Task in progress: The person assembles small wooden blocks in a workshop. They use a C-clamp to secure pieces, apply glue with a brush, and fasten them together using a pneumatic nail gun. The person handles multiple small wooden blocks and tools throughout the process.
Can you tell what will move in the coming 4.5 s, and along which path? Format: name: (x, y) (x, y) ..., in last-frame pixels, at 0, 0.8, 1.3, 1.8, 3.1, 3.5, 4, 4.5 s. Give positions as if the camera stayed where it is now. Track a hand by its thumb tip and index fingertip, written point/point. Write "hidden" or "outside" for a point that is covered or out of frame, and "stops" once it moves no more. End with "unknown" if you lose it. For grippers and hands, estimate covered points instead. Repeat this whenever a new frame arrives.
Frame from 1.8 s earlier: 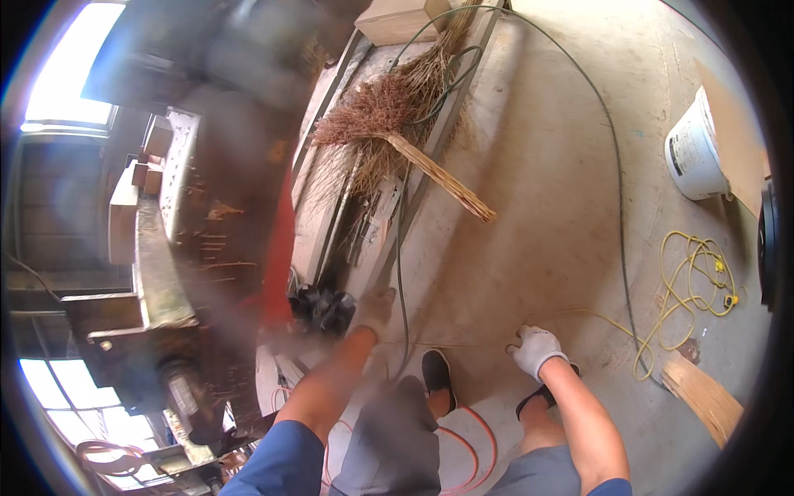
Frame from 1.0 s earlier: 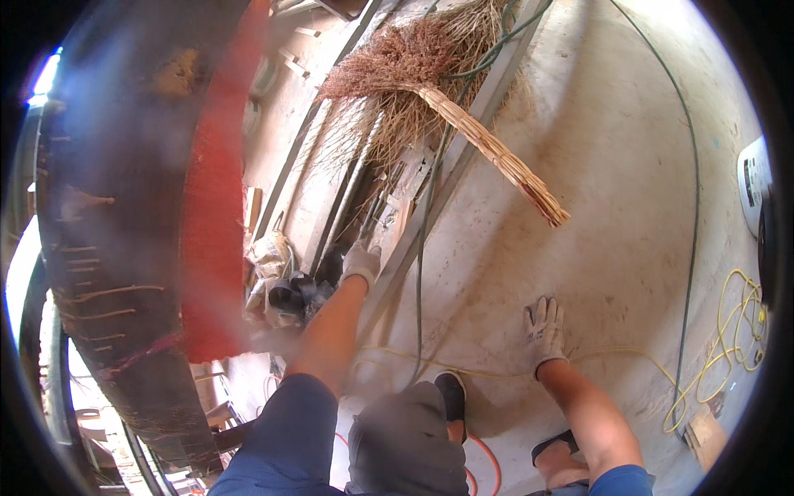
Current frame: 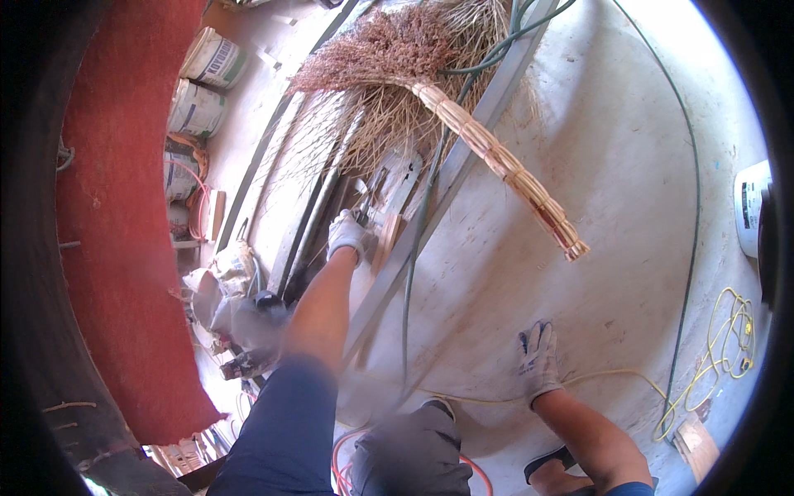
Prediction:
large gray C-clamp with chipped paint: (392, 188) (377, 226) (499, 415) (657, 409) (620, 387) (591, 373) (594, 333) (595, 334)
gray C-clamp: hidden (338, 290) hidden hidden hidden hidden (517, 411) (506, 354)
left hand: (367, 229)/(352, 215) (339, 256)/(341, 256) (381, 398)/(381, 389) (546, 401)/(550, 387) (582, 391)/(567, 390) (567, 365)/(559, 371) (566, 355)/(561, 354) (477, 331)/(472, 303)
right hand: (526, 356)/(525, 334) (521, 349)/(521, 326) (510, 380)/(513, 337) (628, 402)/(618, 395) (604, 405)/(615, 395) (610, 379)/(618, 367) (591, 353)/(584, 349) (594, 363)/(592, 363)

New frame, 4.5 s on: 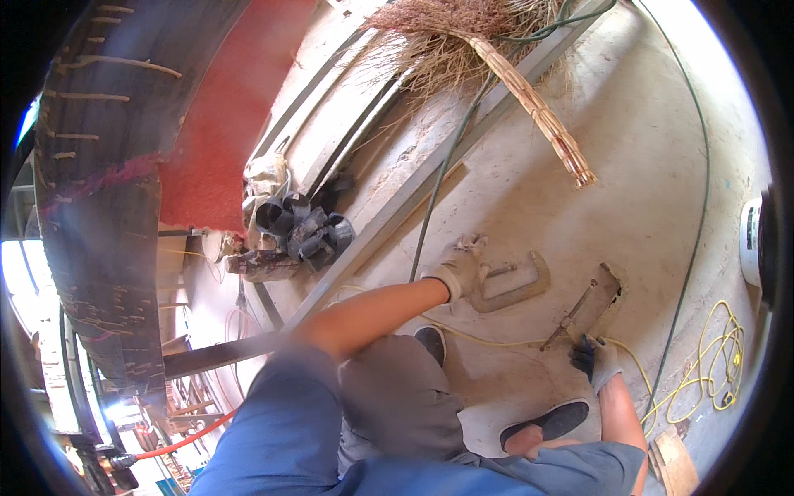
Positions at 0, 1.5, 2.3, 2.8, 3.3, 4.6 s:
large gray C-clamp with chipped paint: (593, 304) (609, 303) (594, 303) (599, 305) stops
thin wooden stick: (428, 201) (579, 356) (598, 361) (601, 367) (610, 355) (616, 336)
left hand: (484, 266)/(484, 240) (585, 335)/(593, 319) (570, 318)/(560, 313) (585, 326)/(577, 325) stops
right hand: (587, 335)/(585, 336) (579, 379)/(594, 375) (583, 415)/(609, 397) (587, 421)/(616, 397) (600, 415)/(623, 391) (604, 396)/(629, 370)

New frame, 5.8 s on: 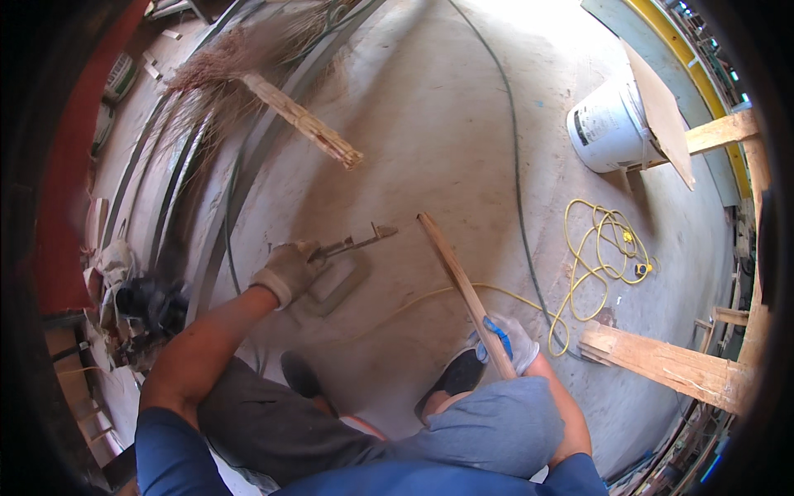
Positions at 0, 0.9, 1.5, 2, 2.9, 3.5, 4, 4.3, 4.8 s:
large gray C-clamp with chipped paint: (351, 243) (427, 231) (507, 351) (500, 357) outside outside outside outside outside
gray C-clamp: (337, 285) (344, 276) (348, 271) (347, 282) hidden hidden hidden hidden hidden
thin wooden stick: (466, 293) (324, 158) (324, 158) (324, 158) hidden hidden hidden hidden hidden
left hand: (326, 264)/(318, 253) (387, 282)/(387, 275) (345, 302)/(337, 275) (347, 303)/(344, 278) unknown
right hand: (486, 321)/(474, 324) (406, 250)/(393, 251) (511, 368)/(517, 362) (500, 375)/(501, 375) outside outside outside outside outside

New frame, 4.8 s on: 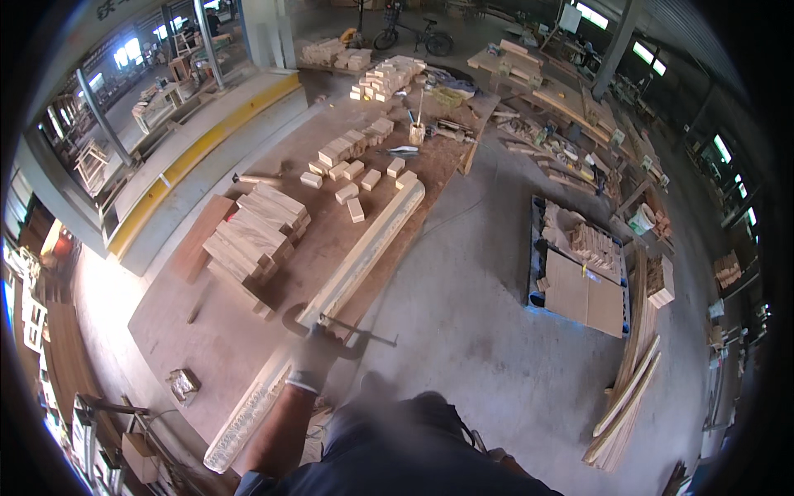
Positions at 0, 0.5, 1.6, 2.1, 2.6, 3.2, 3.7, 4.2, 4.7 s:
large gray C-clamp with chipped paint: (476, 440) (493, 379) (457, 209) (439, 189) (444, 192) (484, 215) (478, 208) (481, 222) (477, 202)
gray C-clamp: (325, 332) (313, 240) (328, 247) stops
left hand: (319, 331)/(328, 333) (313, 246)/(318, 253) (408, 212)/(408, 217) (444, 181)/(446, 188) (448, 179)/(452, 187) (477, 212)/(484, 215) (473, 206)/(481, 212) (472, 215)/(476, 221) (469, 193)/(475, 197)
right hand: (474, 451)/(477, 458) (489, 383)/(490, 391) (467, 225)/(470, 230) (467, 218)/(472, 213) (477, 213)/(473, 226) (518, 220)/(525, 221) (516, 206)/(515, 220) (518, 231)/(523, 231) (512, 214)/(514, 221)

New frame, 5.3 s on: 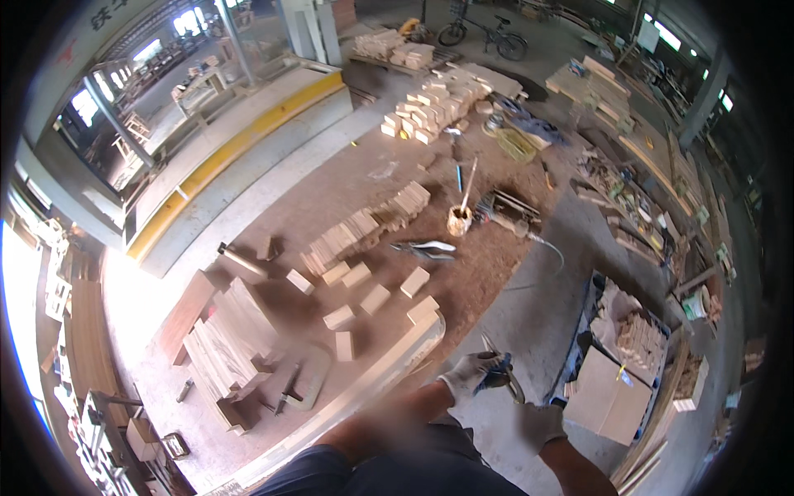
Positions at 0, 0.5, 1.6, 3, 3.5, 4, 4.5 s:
large gray C-clamp with chipped paint: (499, 370) (513, 380) (552, 415) (573, 402) (524, 422) (560, 397) (537, 383)
left hand: (499, 356)/(504, 359) (517, 359)/(515, 351) (402, 379)/(389, 348) (394, 378)/(380, 346) stops
right hand: (518, 415)/(521, 417) (537, 413)/(543, 415) (562, 420)/(571, 423) (564, 433)/(573, 433) (561, 425)/(566, 428) (564, 420)/(570, 420) (560, 417)/(565, 419)

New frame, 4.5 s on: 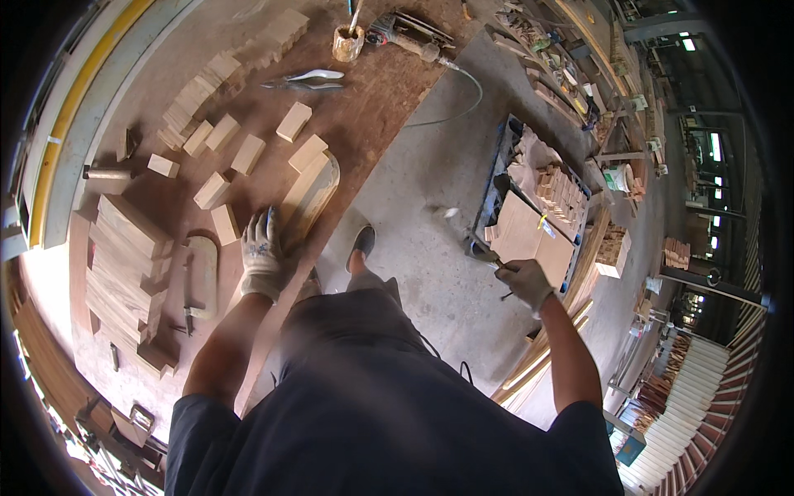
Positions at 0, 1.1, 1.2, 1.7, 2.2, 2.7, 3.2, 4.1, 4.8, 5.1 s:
large gray C-clamp with chipped paint: (465, 236) (483, 260) (445, 278) (492, 248) (447, 254) (482, 260) (444, 250) (473, 236) (300, 238) (301, 227)
left hand: (297, 245)/(274, 209) (299, 244)/(273, 209) (295, 244)/(272, 211) (298, 243)/(275, 209) (295, 245)/(272, 210) (301, 245)/(275, 210) (302, 246)/(276, 210) (303, 245)/(275, 209) (287, 178)/(290, 174) (288, 164)/(288, 160)
right hand: (496, 278)/(501, 279) (502, 288)/(507, 290) (505, 287)/(504, 292) (496, 293)/(500, 294) (498, 288)/(497, 288) (501, 296)/(501, 294) (505, 288)/(502, 292) (491, 303)/(487, 309) (371, 276)/(363, 282) (357, 256)/(355, 261)

